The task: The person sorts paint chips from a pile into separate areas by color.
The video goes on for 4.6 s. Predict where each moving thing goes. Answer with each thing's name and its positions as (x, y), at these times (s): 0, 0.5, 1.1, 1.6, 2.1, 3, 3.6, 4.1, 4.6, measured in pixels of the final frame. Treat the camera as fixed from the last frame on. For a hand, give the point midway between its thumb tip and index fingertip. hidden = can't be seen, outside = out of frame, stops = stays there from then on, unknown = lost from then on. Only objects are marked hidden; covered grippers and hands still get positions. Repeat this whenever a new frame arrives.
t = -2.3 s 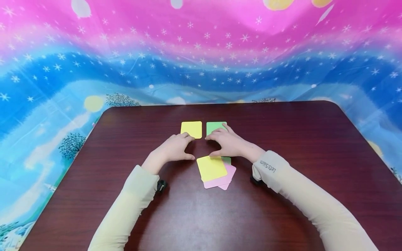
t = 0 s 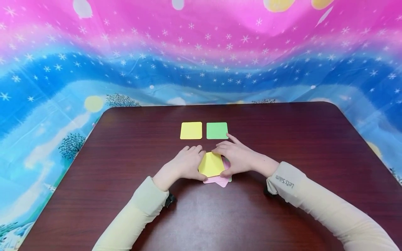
yellow paint chip: (211, 165) (207, 155) (202, 146) (196, 136) (193, 131) stops
left hand: (207, 167) (204, 156) (199, 146) (194, 136) (191, 130) (188, 133) (189, 136) (196, 143) (203, 152)
right hand: (219, 164) (214, 155) (209, 146) (203, 137) (200, 131) (197, 131) (202, 135) (209, 143) (215, 151)

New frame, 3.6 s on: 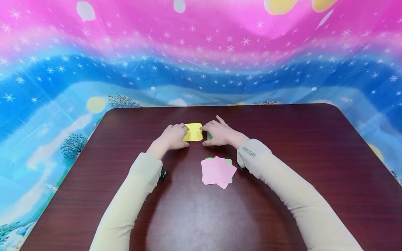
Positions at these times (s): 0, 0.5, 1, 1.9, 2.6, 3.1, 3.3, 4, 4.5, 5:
pink paint chip: (215, 171) (215, 171) (215, 171) (217, 172) (220, 167) (229, 156) (233, 151) (240, 142) (245, 137) (246, 135)
left hand: (190, 137) (197, 144) (204, 153) (210, 176) (212, 169) (224, 157) (228, 153) (237, 143) (240, 140) (242, 138)
right hand: (203, 137) (210, 144) (215, 152) (221, 171) (225, 167) (235, 157) (239, 153) (247, 145) (250, 140) (252, 136)

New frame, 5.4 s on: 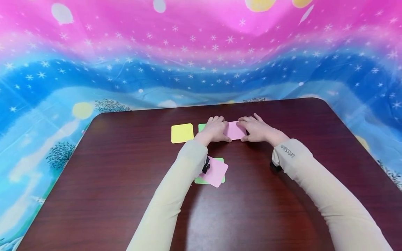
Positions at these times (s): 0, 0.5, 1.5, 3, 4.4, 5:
pink paint chip: (215, 172) (215, 172) (215, 172) (210, 173) (213, 171) (224, 158)
left hand: (232, 135) (232, 133) (224, 136) (209, 167) (211, 171) (221, 158)
right hand: (242, 131) (241, 130) (238, 134) (222, 166) (222, 173) (231, 159)

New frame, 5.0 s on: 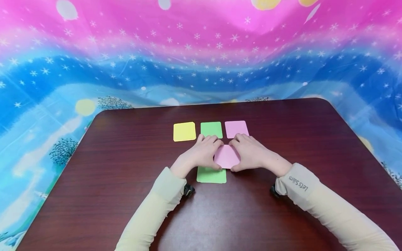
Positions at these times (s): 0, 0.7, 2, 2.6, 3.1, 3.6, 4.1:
pink paint chip: (227, 157) (234, 141) (237, 128) stops
left hand: (224, 157) (232, 143) (233, 133) (234, 134) (227, 136) (222, 143) (216, 150)
right hand: (233, 158) (240, 142) (244, 132) (244, 132) (239, 137) (233, 147) (228, 161)

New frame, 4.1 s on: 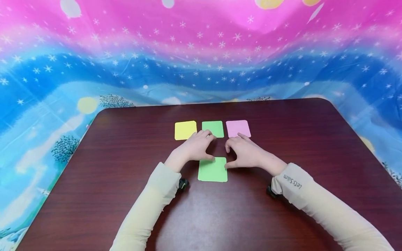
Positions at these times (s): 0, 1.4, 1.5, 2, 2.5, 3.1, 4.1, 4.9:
green paint chip: (213, 169) (213, 168) (213, 167) (214, 165) (214, 163) (214, 163) (215, 162) (215, 151)
left hand: (218, 149) (210, 169) (209, 169) (209, 168) (208, 168) (210, 168) (210, 167) (212, 152)
right hand: (230, 160) (223, 171) (222, 169) (219, 169) (221, 168) (221, 168) (221, 165) (221, 153)

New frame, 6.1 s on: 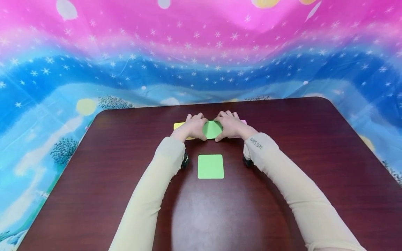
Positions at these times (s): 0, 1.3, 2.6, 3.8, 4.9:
left hand: (209, 131) (206, 141) (208, 170) (209, 170) (211, 172)
right hand: (216, 131) (215, 138) (219, 168) (220, 170) (217, 172)

